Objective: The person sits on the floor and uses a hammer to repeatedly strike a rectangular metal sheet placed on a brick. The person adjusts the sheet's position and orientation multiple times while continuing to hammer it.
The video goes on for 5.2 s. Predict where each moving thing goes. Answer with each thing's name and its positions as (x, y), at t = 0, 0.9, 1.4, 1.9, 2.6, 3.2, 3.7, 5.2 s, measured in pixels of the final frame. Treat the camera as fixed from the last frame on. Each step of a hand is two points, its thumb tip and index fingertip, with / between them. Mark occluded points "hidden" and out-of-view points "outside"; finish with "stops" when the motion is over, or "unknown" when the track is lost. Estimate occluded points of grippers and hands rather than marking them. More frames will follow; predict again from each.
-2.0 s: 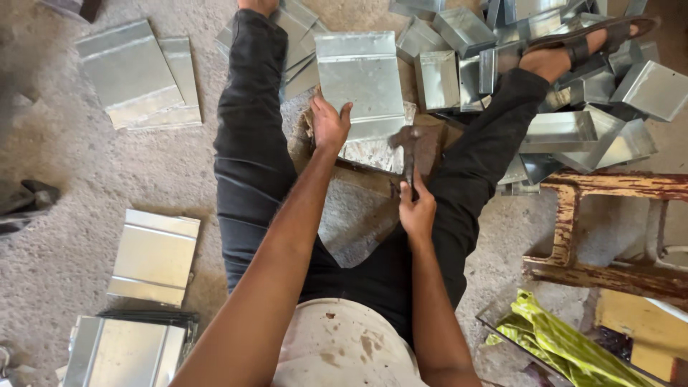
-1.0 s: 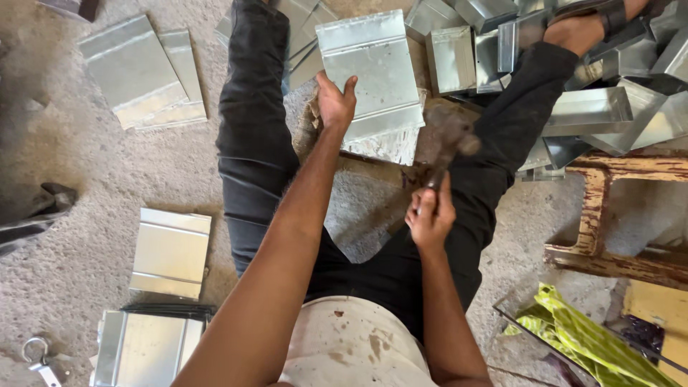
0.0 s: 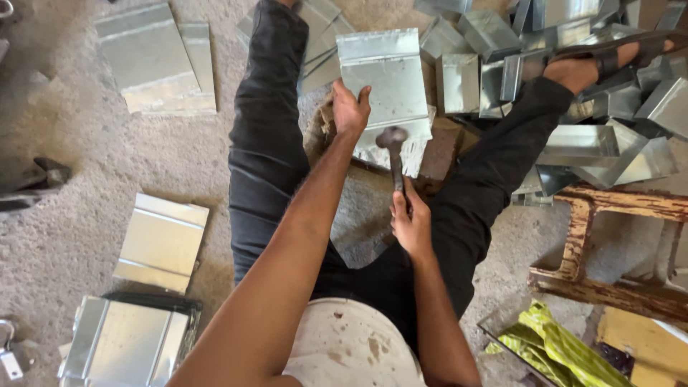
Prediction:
ball-peen hammer: (396, 163) (379, 161) (396, 161) (419, 177) (396, 168) (401, 170) (435, 164) (621, 249)
creased rectangular metal sheet: (384, 88) (377, 79) (374, 80) (348, 87) (357, 106) (349, 101) (353, 101) (353, 96)
left hand: (367, 85)/(344, 78) (359, 80)/(339, 74) (357, 81)/(336, 74) (328, 103)/(311, 102) (324, 131)/(294, 117) (318, 101)/(301, 89) (330, 101)/(303, 79) (327, 97)/(303, 78)
right hand: (395, 196)/(400, 179) (379, 186)/(387, 172) (392, 187)/(400, 173) (419, 192)/(414, 182) (393, 190)/(398, 182) (395, 194)/(392, 200) (425, 194)/(415, 202) (559, 255)/(519, 242)

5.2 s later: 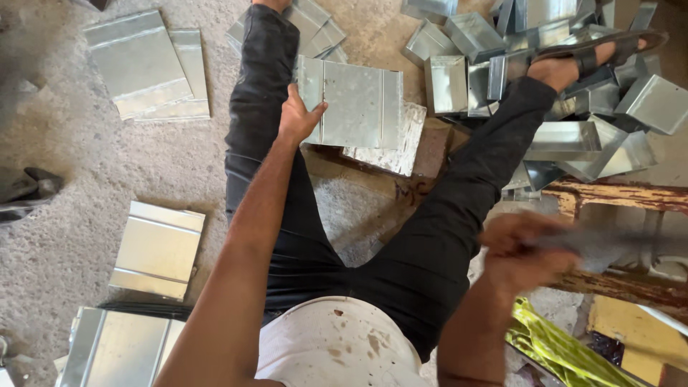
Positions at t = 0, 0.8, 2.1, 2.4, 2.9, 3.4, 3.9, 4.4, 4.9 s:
ball-peen hammer: (613, 239) (636, 312) (627, 263) (423, 169) (590, 277) (605, 225) (410, 149) (428, 165) (618, 286)
creased rectangular metal sheet: (349, 103) (349, 106) (344, 116) (344, 116) (345, 121) (346, 121) (347, 122) stops
left hand: (324, 105)/(300, 87) (324, 108)/(300, 91) (321, 115)/(298, 96) (320, 117)/(296, 99) (321, 122)/(297, 107) (322, 121)/(294, 100) (320, 119)/(293, 97) (321, 123)/(295, 101) (325, 120)/(297, 95)
right hand: (555, 247)/(516, 236) (561, 284)/(530, 240) (558, 263)/(528, 224) (403, 202)/(400, 207) (492, 243)/(477, 220) (526, 240)/(505, 220) (415, 197)/(404, 205) (419, 198)/(413, 197) (541, 262)/(516, 227)

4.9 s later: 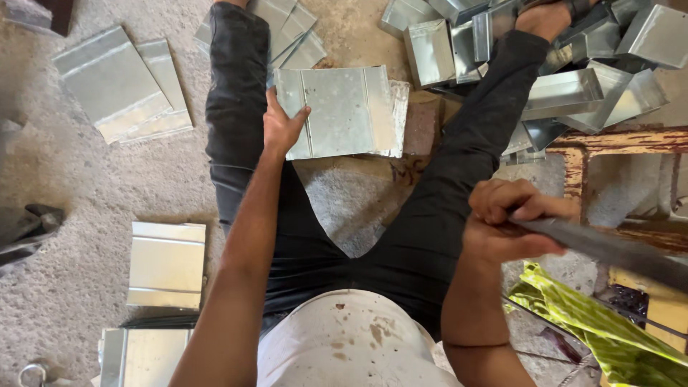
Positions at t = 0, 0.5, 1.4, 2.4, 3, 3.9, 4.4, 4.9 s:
ball-peen hammer: (623, 256) (476, 109) (596, 252) (406, 123) (387, 131) (511, 106) (388, 114) (462, 134)
creased rectangular metal sheet: (334, 112) (335, 118) (334, 128) (340, 128) (336, 128) (343, 131) (341, 134) (343, 136)
left hand: (308, 109)/(276, 88) (309, 115)/(275, 93) (309, 125)/(277, 104) (311, 123)/(278, 101) (310, 123)/(277, 100) (314, 127)/(281, 106) (312, 126)/(279, 104) (314, 133)/(283, 111)
right hand: (537, 238)/(509, 202) (459, 179)/(448, 184) (505, 225)/(493, 194) (410, 170)/(403, 181) (401, 164)/(397, 175) (489, 173)/(464, 167) (402, 155)/(401, 159) (435, 170)/(422, 164)

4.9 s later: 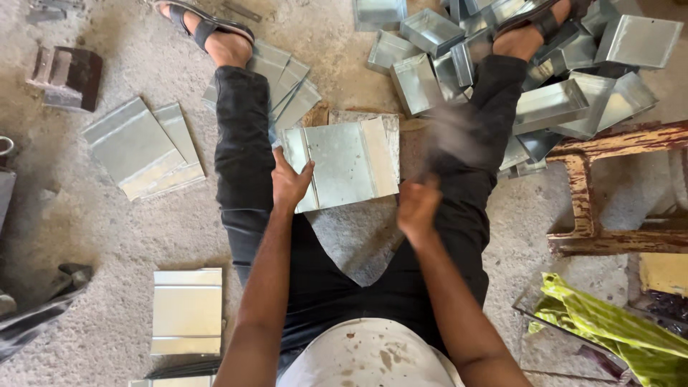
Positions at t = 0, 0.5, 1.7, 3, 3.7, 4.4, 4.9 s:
ball-peen hammer: (443, 151) (567, 180) (418, 152) (414, 162) (400, 168) (447, 150) (412, 160)
creased rectangular metal sheet: (339, 164) (340, 166) (328, 136) (324, 109) (337, 104) (344, 101) (343, 95)
left hand: (311, 164)/(281, 147) (311, 163)/(280, 147) (302, 146)/(272, 138) (307, 134)/(286, 132) (326, 112)/(298, 105) (331, 110)/(302, 106) (331, 109)/(304, 107)
right hand: (422, 186)/(411, 182) (494, 196)/(470, 174) (417, 184)/(410, 196) (405, 186)/(401, 198) (395, 206)/(406, 185) (424, 205)/(436, 181) (404, 210)/(409, 192)

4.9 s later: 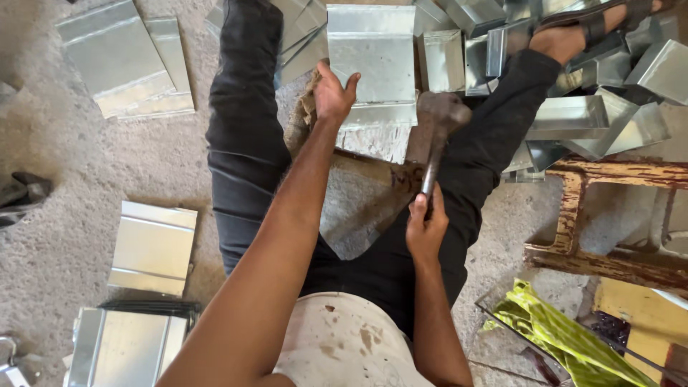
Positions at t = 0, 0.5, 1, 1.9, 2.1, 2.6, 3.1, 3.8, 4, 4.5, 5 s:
ball-peen hammer: (435, 151) (420, 154) (415, 157) (373, 158) (397, 146) (399, 152) (437, 170) (428, 163) (417, 158) (381, 164) (385, 167)
creased rectangular metal sheet: (372, 67) (367, 76) (372, 70) (370, 71) (371, 63) (370, 70) (356, 102) (334, 99) (337, 106) (342, 108) (342, 96)
left hand: (357, 79)/(328, 70) (355, 82)/(326, 74) (359, 77)/(332, 68) (354, 77)/(329, 70) (353, 76)/(329, 69) (352, 76)/(329, 68) (336, 141)/(302, 126) (292, 105)/(280, 106) (292, 107)/(282, 115) (311, 112)/(294, 82) (311, 103)/(291, 66)
right hand: (416, 200)/(423, 182) (412, 194)/(421, 178) (403, 198)/(409, 179) (389, 196)/(394, 180) (393, 199)/(399, 182) (409, 190)/(412, 178) (435, 195)/(421, 192) (413, 199)/(420, 187) (404, 201)/(409, 190) (380, 199)/(382, 206) (386, 203)/(381, 217)

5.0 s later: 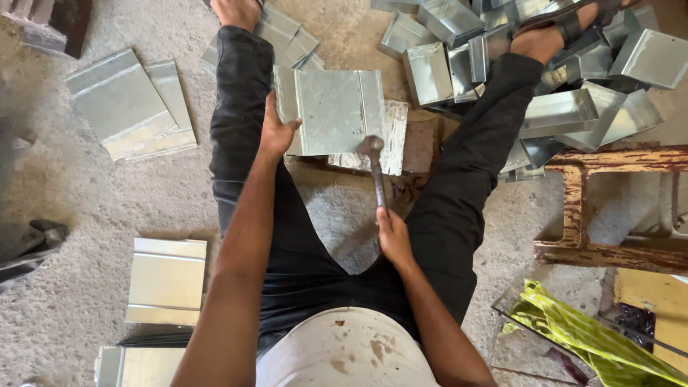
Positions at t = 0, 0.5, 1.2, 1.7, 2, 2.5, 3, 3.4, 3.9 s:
ball-peen hammer: (377, 175) (451, 165) (449, 158) (377, 172) (571, 220) (405, 154) (421, 181) (581, 232) (417, 145)
left hand: (300, 122)/(277, 89) (297, 125)/(276, 92) (295, 122)/(272, 95) (295, 120)/(272, 93) (294, 124)/(270, 95) (293, 122)/(267, 93) (293, 132)/(269, 103) stops
right hand: (381, 210)/(378, 224) (436, 210)/(423, 212) (436, 216)/(427, 222) (385, 210)/(385, 216) (522, 246)/(496, 223) (410, 203)/(401, 214) (410, 214)/(408, 215) (521, 248)/(499, 222) (420, 207)/(411, 214)

